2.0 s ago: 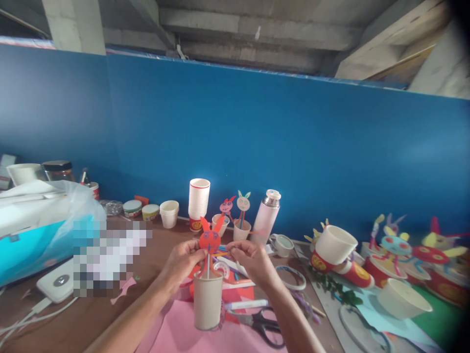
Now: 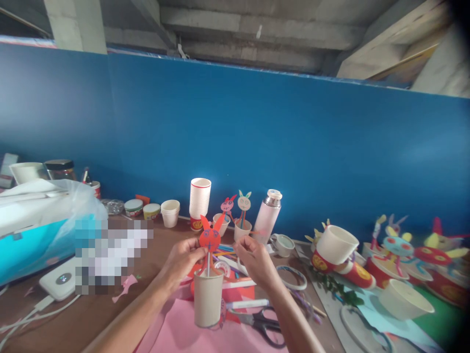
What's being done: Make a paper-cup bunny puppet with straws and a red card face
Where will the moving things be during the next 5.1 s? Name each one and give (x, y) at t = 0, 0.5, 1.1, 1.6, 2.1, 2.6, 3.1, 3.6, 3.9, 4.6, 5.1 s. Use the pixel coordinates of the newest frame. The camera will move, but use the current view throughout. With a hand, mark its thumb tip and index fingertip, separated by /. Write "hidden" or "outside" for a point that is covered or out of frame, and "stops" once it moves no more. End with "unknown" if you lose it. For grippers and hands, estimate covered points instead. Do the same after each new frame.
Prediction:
paper-cup puppet with straws and red bunny face: (209, 278) (206, 274) (205, 273) (210, 283) (213, 286) (214, 288) (218, 287) stops
left hand: (210, 248)/(211, 250) (208, 245)/(208, 249) (208, 244)/(207, 248) (214, 252)/(217, 251) (217, 258)/(219, 258) (219, 259)/(221, 259) (219, 260)/(223, 258) (218, 259)/(222, 257) (222, 261)/(224, 255) (223, 263)/(221, 267) (223, 263)/(222, 266)
right hand: (237, 243)/(240, 254) (241, 241)/(245, 253) (238, 248)/(235, 260) (224, 251)/(218, 255) (220, 256)/(214, 254) (221, 260)/(212, 253) (223, 258)/(216, 256) (222, 257)/(217, 256) stops

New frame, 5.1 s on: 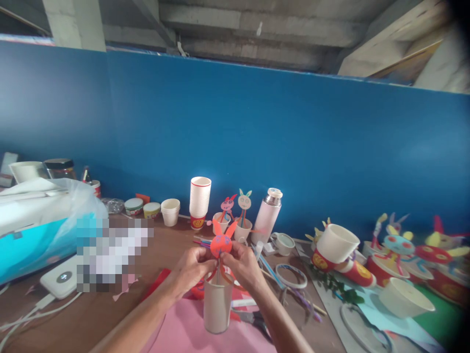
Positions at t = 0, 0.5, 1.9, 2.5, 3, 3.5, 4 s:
paper-cup puppet with straws and red bunny face: (218, 282) (217, 281) (198, 258) (202, 262) (205, 266) (212, 258) (232, 247)
left hand: (223, 261)/(222, 264) (223, 260)/(221, 263) (198, 239)/(196, 243) (206, 243)/(203, 246) (210, 246)/(205, 252) (203, 238)/(204, 239) (199, 234)/(201, 236)
right hand: (225, 254)/(219, 252) (223, 251)/(219, 250) (227, 250)/(223, 248) (214, 263)/(208, 261) (215, 264)/(211, 268) (225, 254)/(221, 260) (245, 245)/(240, 250)

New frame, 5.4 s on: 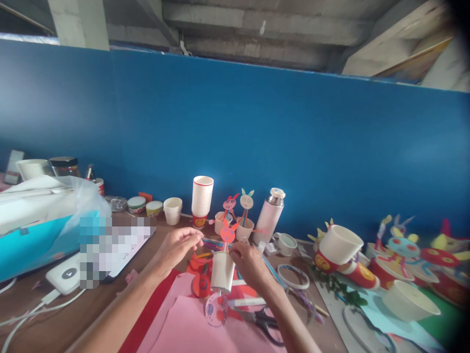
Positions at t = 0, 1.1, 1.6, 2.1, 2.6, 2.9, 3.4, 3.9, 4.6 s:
paper-cup puppet with straws and red bunny face: (224, 258) (224, 259) (219, 257) (223, 254) (221, 254) (221, 255) (190, 289) (176, 309) (176, 309)
left hand: (202, 234)/(204, 238) (202, 235)/(204, 240) (216, 253)/(216, 251) (220, 272)/(220, 246) (219, 267)/(223, 250) (218, 263)/(216, 239) (194, 234)/(197, 228) (196, 235)/(198, 230) (195, 235)/(197, 233)
right hand: (238, 252)/(232, 258) (238, 253)/(234, 260) (230, 253)/(227, 260) (234, 253)/(230, 258) (230, 256)/(226, 262) (231, 254)/(227, 261) (206, 277)/(202, 286) (197, 293)/(192, 302) (194, 294)/(190, 300)

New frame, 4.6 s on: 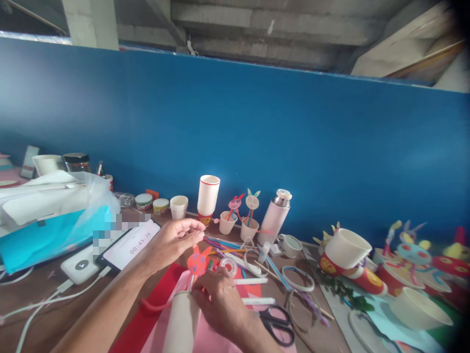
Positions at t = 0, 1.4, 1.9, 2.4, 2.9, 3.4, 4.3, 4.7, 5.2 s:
pink card bunny face with orange ear: (221, 315) (221, 315) (221, 315) (221, 315) (221, 315) (221, 313) (244, 290) (239, 293) (233, 248)
left hand: (205, 233)/(206, 231) (217, 244)/(218, 243) (219, 247)/(220, 246) (217, 249)/(220, 248) (217, 248)/(219, 247) (216, 246)/(219, 247) (239, 273)/(237, 274) (238, 278)/(234, 281) (224, 246)/(220, 254)
right hand: (201, 290)/(197, 296) (272, 278)/(276, 297) (273, 274)/(275, 289) (257, 282)/(258, 299) (233, 294)/(224, 291) (235, 294)/(227, 299) (255, 273)/(248, 276) (245, 275)/(238, 279) (266, 255)/(257, 250)

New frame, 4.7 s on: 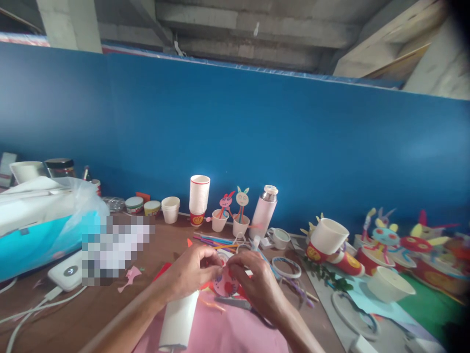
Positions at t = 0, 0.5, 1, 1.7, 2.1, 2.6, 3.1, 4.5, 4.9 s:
pink card bunny face with orange ear: (226, 280) (220, 241) (226, 257) (226, 254) (222, 252) (212, 240) (214, 242) (209, 240) (208, 240)
left hand: (226, 268)/(223, 271) (213, 240)/(210, 248) (224, 256)/(224, 260) (223, 251)/(219, 263) (218, 243)/(216, 251) (210, 235)/(207, 243) (211, 237)/(208, 245) (209, 235)/(208, 241) (208, 234)/(206, 242)
right hand: (233, 266)/(227, 269) (253, 245)/(245, 243) (237, 254)/(236, 266) (237, 255)/(238, 264) (234, 257)/(230, 266) (218, 281)/(216, 291) (218, 283)/(215, 284) (214, 286)/(208, 283) (212, 291)/(208, 290)

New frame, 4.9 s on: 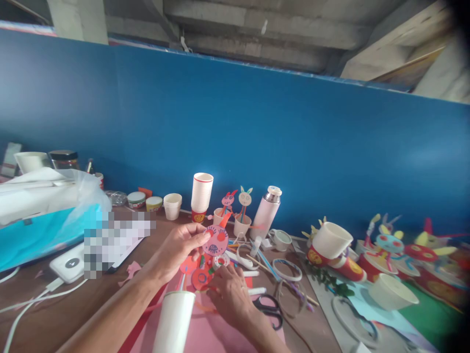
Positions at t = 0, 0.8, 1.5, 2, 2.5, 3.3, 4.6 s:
pink card bunny face with orange ear: (216, 240) (213, 236) (212, 235) (212, 236) (211, 235) (208, 233) (200, 223)
red card bunny face with green ears: (201, 279) (201, 279) (201, 279) (201, 279) (201, 279) (202, 276) (237, 236)
white tape roll: (222, 260) (222, 260) (226, 257) (252, 259) (263, 277) (269, 280) (269, 280)
left hand: (212, 233)/(209, 241) (209, 230)/(207, 237) (208, 229)/(205, 236) (209, 230)/(205, 239) (207, 229)/(203, 237) (205, 227)/(202, 234) (196, 219)/(197, 212)
right hand: (212, 290)/(208, 289) (227, 272)/(224, 257) (232, 264)/(228, 261) (266, 261)/(259, 260) (271, 278)/(265, 277) (200, 290)/(203, 277) (240, 246)/(242, 249)

